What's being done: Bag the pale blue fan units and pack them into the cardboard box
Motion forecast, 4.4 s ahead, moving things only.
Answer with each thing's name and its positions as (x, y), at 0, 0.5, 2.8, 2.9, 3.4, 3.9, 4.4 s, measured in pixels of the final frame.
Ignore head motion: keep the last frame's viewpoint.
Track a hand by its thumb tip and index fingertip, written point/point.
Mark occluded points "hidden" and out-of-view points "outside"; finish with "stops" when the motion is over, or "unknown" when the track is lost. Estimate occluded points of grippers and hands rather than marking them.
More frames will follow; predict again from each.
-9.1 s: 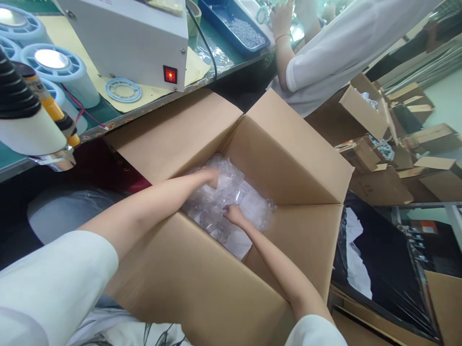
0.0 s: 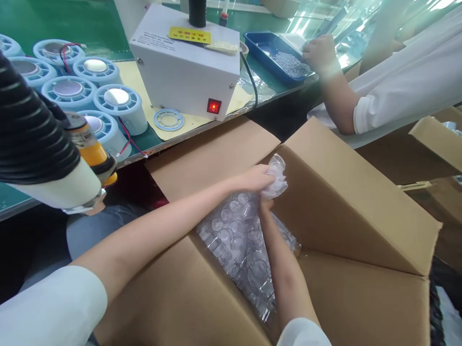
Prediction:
bunch of clear plastic film: (274, 178) (270, 182) outside outside (194, 320) (269, 300) (251, 314)
left hand: (269, 182)/(272, 183) (267, 187)/(274, 187) outside outside (224, 323)/(226, 275) (251, 282)/(259, 276) (257, 295)/(255, 295)
right hand: (254, 191)/(257, 190) (268, 206)/(270, 207) (218, 219)/(215, 218) (219, 225)/(219, 229) (254, 229)/(255, 234) (223, 223)/(224, 221) (224, 221)/(226, 223)

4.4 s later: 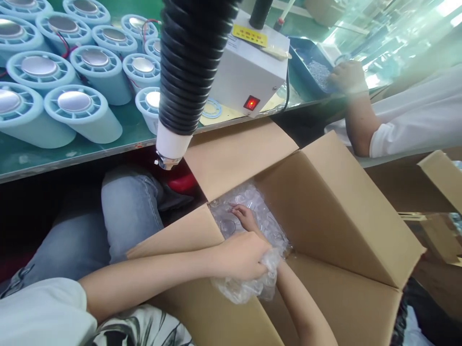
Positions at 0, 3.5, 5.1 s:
bunch of clear plastic film: (254, 279) (251, 279) (239, 262)
left hand: (261, 266)/(259, 266) (263, 271)/(256, 271) (247, 251)/(249, 252)
right hand: (230, 209)/(230, 211) (235, 204)/(233, 209) (220, 194)/(220, 195)

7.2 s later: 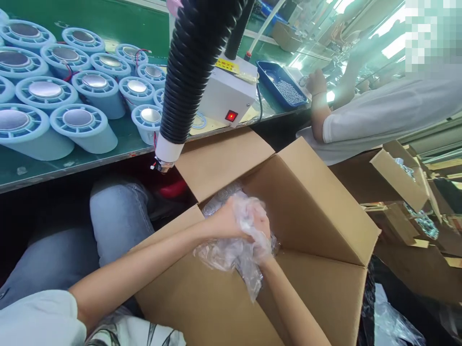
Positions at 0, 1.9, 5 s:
left hand: (256, 239)/(254, 225) (246, 239)/(241, 236) unknown

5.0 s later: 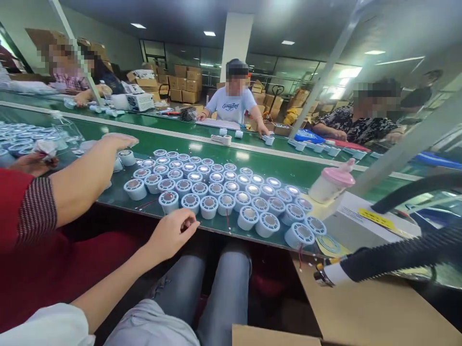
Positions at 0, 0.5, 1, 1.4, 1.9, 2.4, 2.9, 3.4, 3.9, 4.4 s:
pale blue fan unit: (209, 207) (208, 205) (206, 250) (229, 268) (233, 272) (234, 275) (230, 272) (226, 276) (227, 279) (227, 279)
clear plastic cylindrical cover: hidden hidden (263, 312) (254, 286) (245, 282) (244, 280) (238, 280) (234, 282) (234, 285) (234, 286)
left hand: (199, 221)/(195, 225) (220, 216)/(208, 203) (212, 227)/(218, 244) (236, 274)/(241, 268) (229, 296)/(248, 264) (229, 298)/(245, 265) (226, 288)/(244, 261) (215, 300)/(242, 262) stops

